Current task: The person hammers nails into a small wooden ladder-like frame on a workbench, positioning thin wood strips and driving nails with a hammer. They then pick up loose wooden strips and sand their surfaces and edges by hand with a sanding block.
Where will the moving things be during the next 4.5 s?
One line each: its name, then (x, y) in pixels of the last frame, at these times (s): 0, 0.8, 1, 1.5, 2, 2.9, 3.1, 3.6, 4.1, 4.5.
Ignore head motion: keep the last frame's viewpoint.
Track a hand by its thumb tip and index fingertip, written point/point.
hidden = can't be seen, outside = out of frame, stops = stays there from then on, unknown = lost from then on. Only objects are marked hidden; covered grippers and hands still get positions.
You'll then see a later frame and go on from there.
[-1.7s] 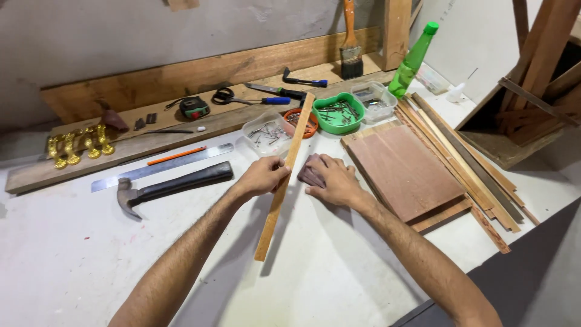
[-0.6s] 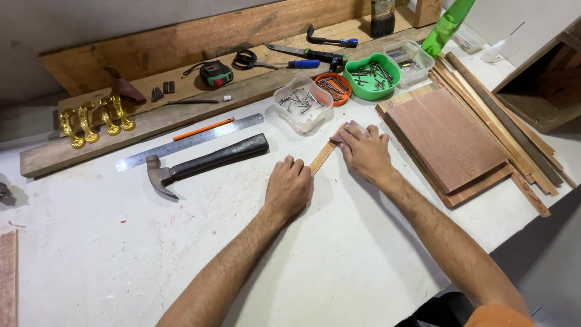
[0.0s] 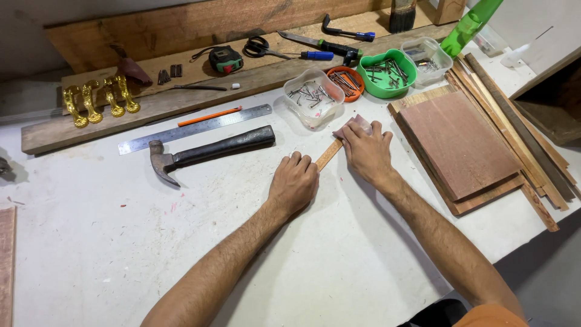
thin light wooden strip: (311, 173) (312, 173) (313, 170) (315, 171) (313, 173) (298, 197) stops
reddish-brown sanding block: (353, 130) (347, 143) (358, 127) (359, 130) (353, 133) (342, 143) (334, 157) (322, 167) (316, 174) (309, 183)
left hand: (315, 173)/(308, 175) (314, 173)/(308, 174) (315, 173)/(308, 174) (315, 173)/(307, 174) (315, 175)/(306, 176) (275, 208)/(272, 201) (267, 231)/(259, 225) (265, 234)/(254, 230) stops
right hand: (345, 143)/(343, 131) (341, 157)/(341, 141) (349, 141)/(350, 128) (351, 139)/(351, 126) (349, 146)/(346, 135) (337, 156)/(336, 144) (330, 174)/(327, 159) (319, 186)/(313, 170) (318, 192)/(311, 173) (312, 202)/(306, 183)

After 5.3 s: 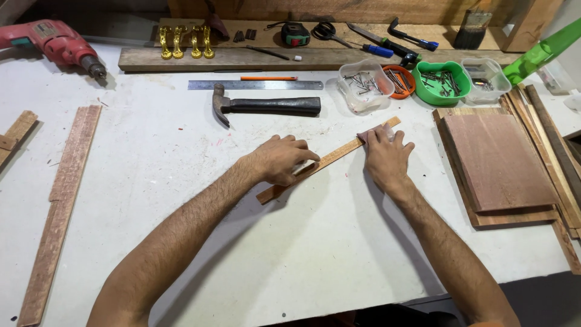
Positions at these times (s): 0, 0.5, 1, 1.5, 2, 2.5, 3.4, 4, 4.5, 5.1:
thin light wooden strip: (330, 158) (326, 155) (331, 153) (317, 148) (263, 166) (254, 166) (256, 170) (245, 164) (235, 161) (224, 158)
reddish-brown sanding block: (375, 135) (384, 124) (386, 124) (398, 113) (299, 167) (264, 163) (239, 155) (233, 154) (203, 146) (191, 141)
left hand: (302, 179)/(310, 165) (325, 155)/(327, 154) (326, 157)/(327, 156) (315, 153)/(319, 138) (262, 169)/(259, 167) (220, 155)/(218, 153) (210, 156)/(211, 156) (199, 149)/(201, 148) (191, 146)/(169, 134) (166, 130)/(169, 121)
right hand: (369, 147)/(371, 137) (379, 135)/(380, 122) (383, 139)/(382, 126) (393, 123)/(394, 112) (304, 188)/(293, 171) (267, 185)/(257, 169) (246, 174)/(234, 161) (238, 174)/(228, 160) (213, 162)/(199, 148) (192, 156)/(190, 142)

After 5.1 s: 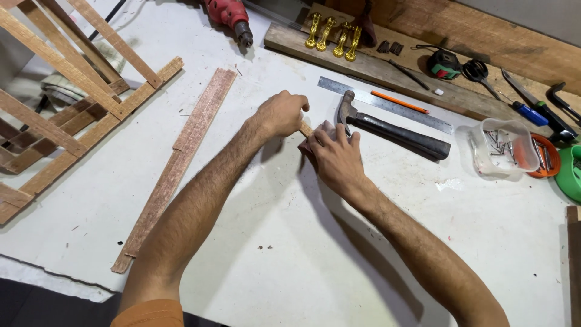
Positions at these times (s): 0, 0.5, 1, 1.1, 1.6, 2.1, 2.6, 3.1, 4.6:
thin light wooden strip: (340, 169) (338, 168) (346, 174) (346, 174) (369, 196) (367, 204) (365, 208) (367, 204) (442, 194)
reddish-brown sanding block: (316, 140) (308, 128) (315, 133) (315, 133) (327, 142) (325, 144) (328, 146) (318, 127) (519, 188)
left hand: (299, 120)/(303, 111) (294, 110)/(299, 105) (296, 134)/(305, 120) (293, 140)/(307, 120) (303, 132)/(300, 122) (304, 137)/(298, 127) (294, 132)/(299, 128) (301, 137)/(298, 126) (419, 198)/(431, 187)
right hand: (312, 155)/(314, 140) (299, 140)/(303, 126) (314, 148)/(310, 132) (312, 148)/(308, 131) (331, 161)/(320, 150) (333, 160)/(319, 154) (338, 160)/(323, 156) (330, 138)/(312, 132) (504, 207)/(510, 183)

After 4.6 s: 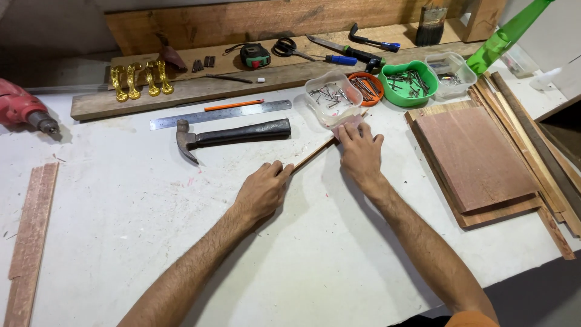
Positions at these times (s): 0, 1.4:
left hand: (283, 181)/(288, 166) (296, 173)/(293, 165)

